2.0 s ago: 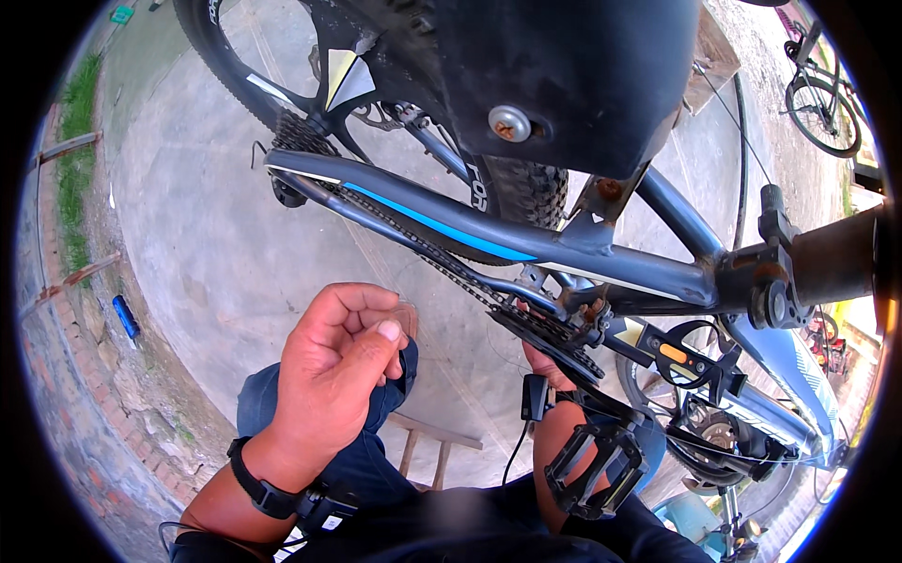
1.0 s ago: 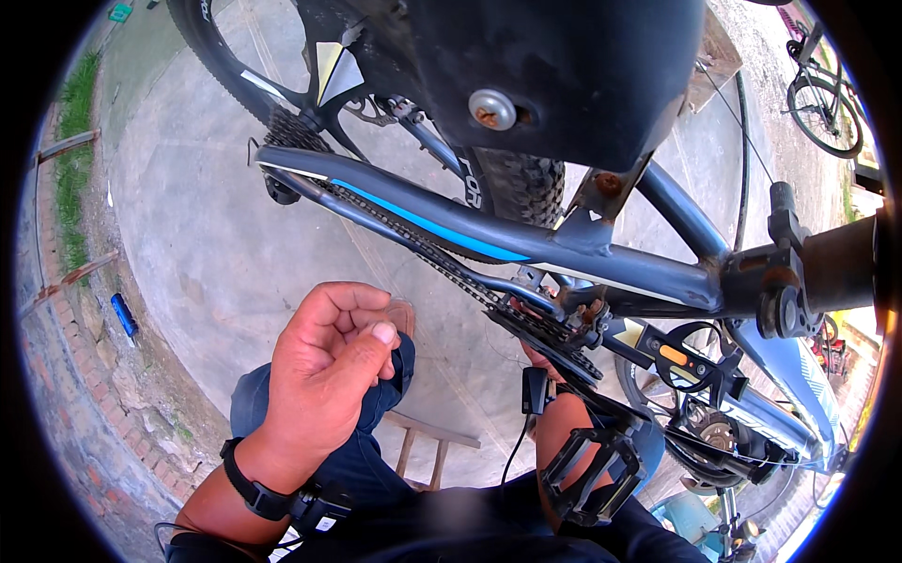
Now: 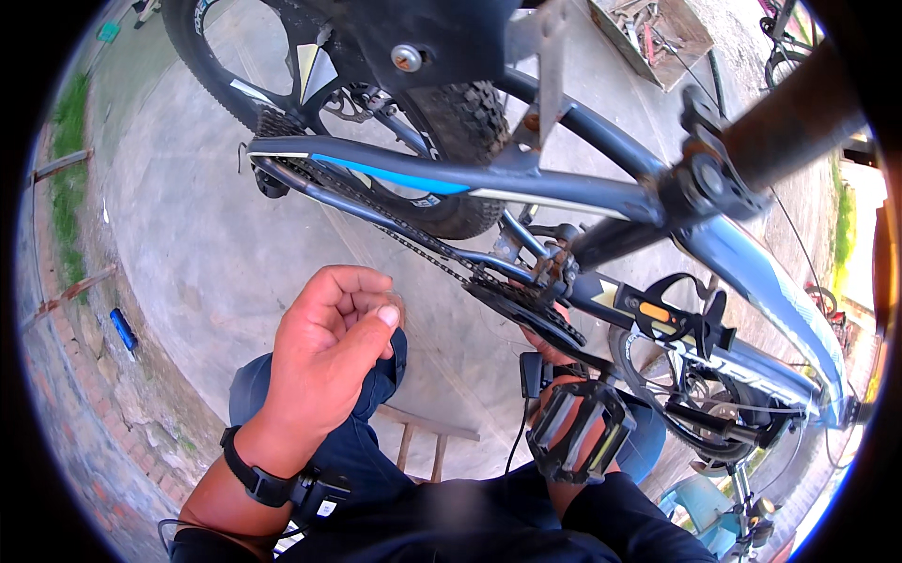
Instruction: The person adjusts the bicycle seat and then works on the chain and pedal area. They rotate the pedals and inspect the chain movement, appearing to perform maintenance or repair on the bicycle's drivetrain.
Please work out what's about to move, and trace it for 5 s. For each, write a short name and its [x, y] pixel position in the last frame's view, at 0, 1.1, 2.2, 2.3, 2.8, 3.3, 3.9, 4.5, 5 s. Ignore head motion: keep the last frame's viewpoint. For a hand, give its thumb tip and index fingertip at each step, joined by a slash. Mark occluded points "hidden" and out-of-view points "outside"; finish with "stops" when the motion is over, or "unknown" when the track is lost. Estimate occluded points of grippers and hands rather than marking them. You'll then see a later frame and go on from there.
thin steel gear cable: hidden [630, 309] [630, 311] [634, 315] [628, 316] [634, 328] hidden hidden [648, 351]
left hand: [388, 313]/[384, 286] [401, 355]/[396, 327] [400, 353]/[390, 323] [400, 353]/[391, 323] [403, 358]/[395, 326] [413, 360]/[407, 328] [428, 346]/[419, 311] [436, 338]/[429, 303] [415, 316]/[406, 283]
right hand: [549, 285]/[539, 273] [541, 264]/[535, 255] [544, 268]/[545, 252] [550, 273]/[553, 252] [546, 272]/[546, 258] [556, 274]/[559, 258] [540, 283]/[542, 261] [534, 290]/[534, 266] [532, 281]/[512, 271]

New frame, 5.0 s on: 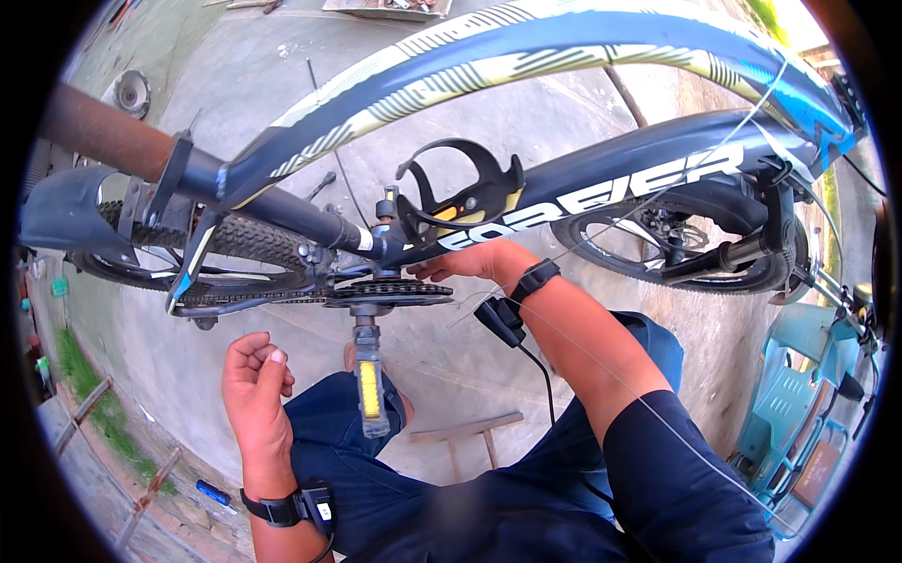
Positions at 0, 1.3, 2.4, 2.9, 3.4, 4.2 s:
thin steel gear cable: [592, 239] [571, 263] [490, 293] [509, 327] [554, 382] [466, 345]
left hand: [276, 353]/[264, 336] [287, 350]/[274, 331] [299, 375]/[287, 357] [310, 373]/[297, 358] [334, 412]/[302, 390] [314, 344]/[280, 308]
right hand: [423, 262]/[407, 265] [414, 269]/[405, 256] [472, 252]/[456, 238] [602, 291]/[578, 261] [655, 306]/[624, 270] [536, 242]/[511, 230]

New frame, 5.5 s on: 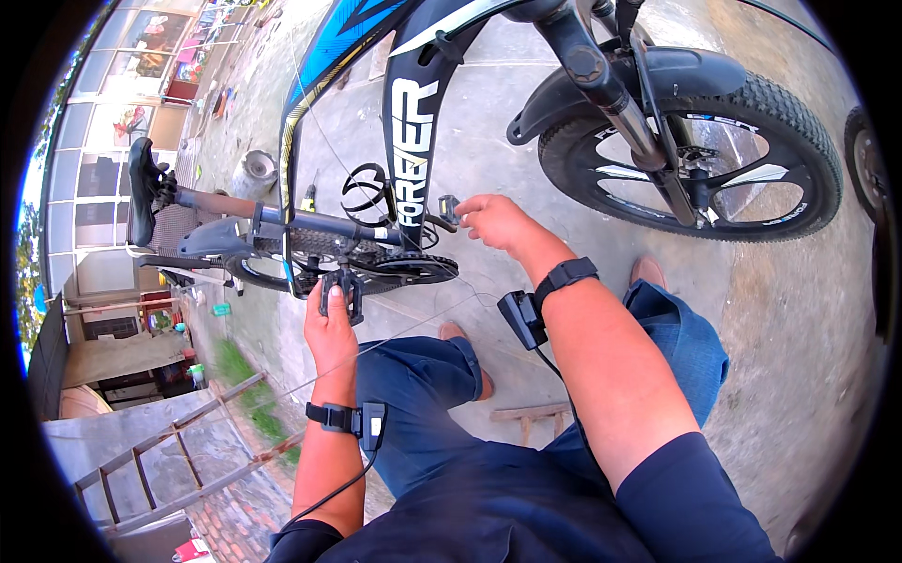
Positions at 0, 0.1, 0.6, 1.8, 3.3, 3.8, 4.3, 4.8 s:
thin steel gear cable: [444, 312] [442, 316] [442, 319] [468, 284] [477, 291] stops
left hand: [334, 288]/[329, 278] [335, 290]/[330, 279] [335, 289]/[332, 278] [338, 275]/[338, 264] [473, 349]/[464, 322] [474, 351]/[469, 320] [476, 352]/[472, 320] [473, 355]/[469, 328]
right hand: [465, 221]/[455, 214] [463, 222]/[452, 215] [452, 223]/[443, 214] [502, 219]/[490, 207] [540, 216]/[534, 201] [544, 213]/[538, 198] [544, 217]/[538, 202] [532, 225]/[525, 213]

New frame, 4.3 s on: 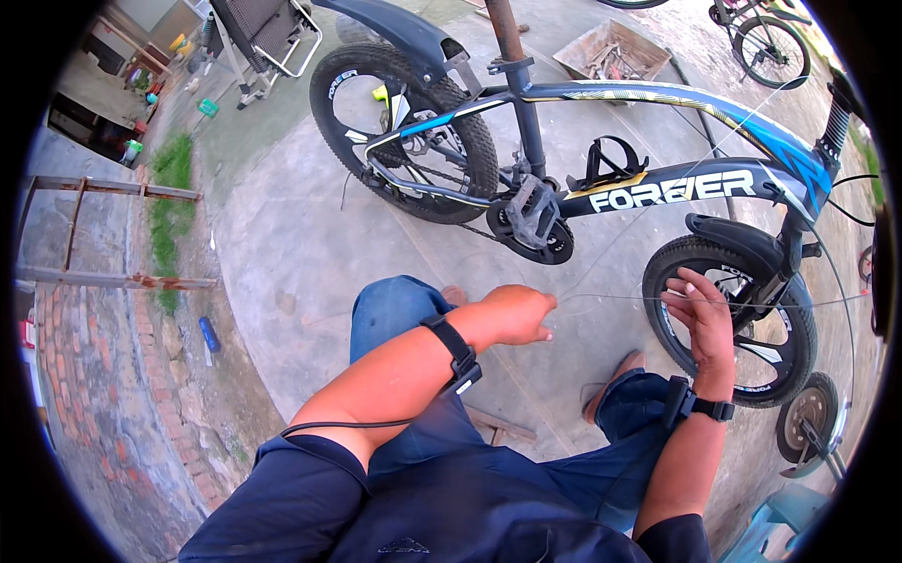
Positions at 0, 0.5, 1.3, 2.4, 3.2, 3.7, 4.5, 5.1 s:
thin steel gear cable: [599, 296] [598, 295] [632, 283] [635, 294] [635, 290] [635, 294] [630, 290] [634, 285]
left hand: [545, 338]/[550, 309] [545, 339]/[547, 314] [522, 339]/[532, 315] unknown
right hand: [690, 285]/[681, 272] [672, 282]/[663, 270] [573, 242]/[564, 244] [543, 240]/[539, 224] [541, 232]/[538, 215] [544, 240]/[542, 223] [540, 246]/[536, 217] [543, 234]/[541, 221]

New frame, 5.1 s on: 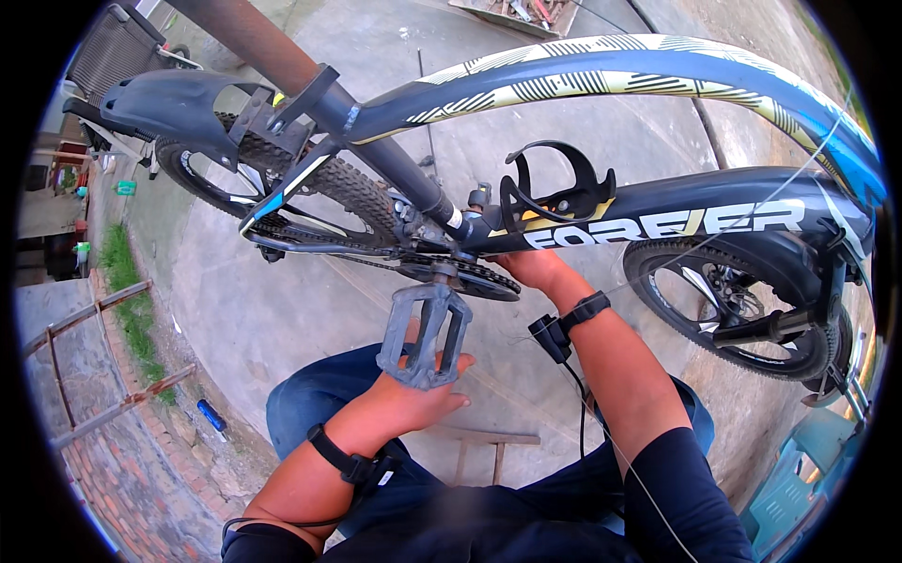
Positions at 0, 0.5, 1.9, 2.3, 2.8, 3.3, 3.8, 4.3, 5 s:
gray bicycle pedal with yellow reflector: [424, 335] [424, 335] [424, 335] [424, 335] [426, 334] [444, 388] [445, 389] [443, 377] [443, 377]
thin steel gear cable: [613, 289] [588, 282] [591, 235] [592, 236] [591, 233] [590, 244] [590, 243] [593, 246] [578, 247]
left hand: [462, 401]/[468, 361] [464, 411]/[472, 374] [458, 415]/[467, 377] [459, 415]/[469, 377] [415, 352]/[411, 318] [444, 361]/[381, 251] [450, 361]/[403, 259] [446, 363]/[417, 268] [447, 360]/[418, 271]
right hand: [484, 250]/[478, 233] [522, 242]/[514, 235] [504, 234]/[503, 209] [506, 236]/[502, 211] [506, 237]/[503, 210] [501, 241]/[497, 212] [503, 243]/[498, 213] [505, 241]/[500, 215] [500, 236]/[495, 218]

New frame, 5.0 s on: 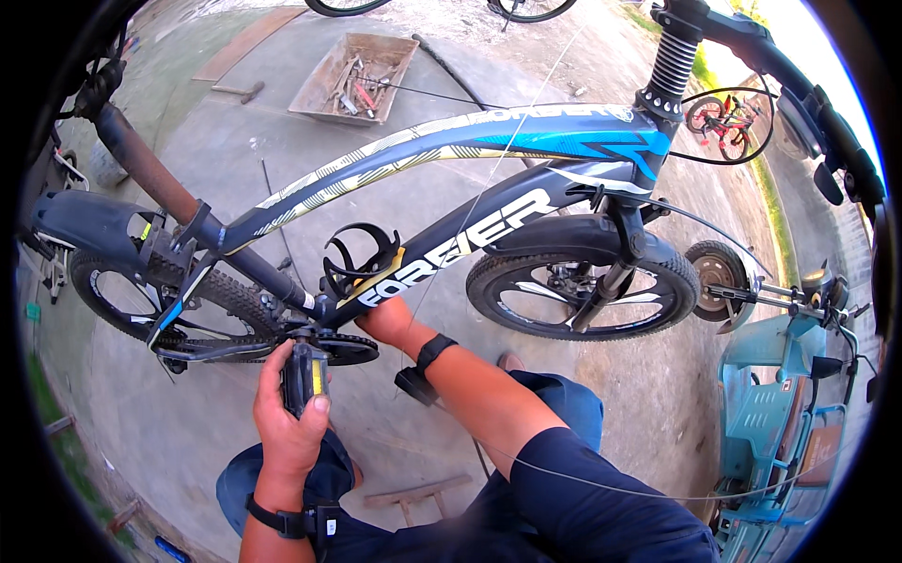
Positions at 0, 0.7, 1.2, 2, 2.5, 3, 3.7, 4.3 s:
gray bicycle pedal with yellow reflector: [304, 379] [307, 378] [311, 379] [313, 379] [312, 375] [307, 360] [290, 344] [287, 338]
thin steel gear cable: [421, 300] [424, 300] [438, 298] [435, 301] [439, 299] [419, 314] [467, 359] [467, 359]
left hand: [324, 396]/[290, 344] [327, 395]/[294, 347] [330, 396]/[290, 345] [333, 399]/[290, 345] [331, 396]/[294, 346] [321, 375]/[290, 337] [296, 373]/[274, 344] [287, 378]/[270, 354]
right hand: [357, 311]/[349, 296] [355, 312]/[345, 294] [356, 306]/[351, 293] [352, 321]/[343, 313] [361, 316]/[350, 311] [410, 319]/[402, 310] [522, 385]/[506, 364] [512, 377]/[501, 360]

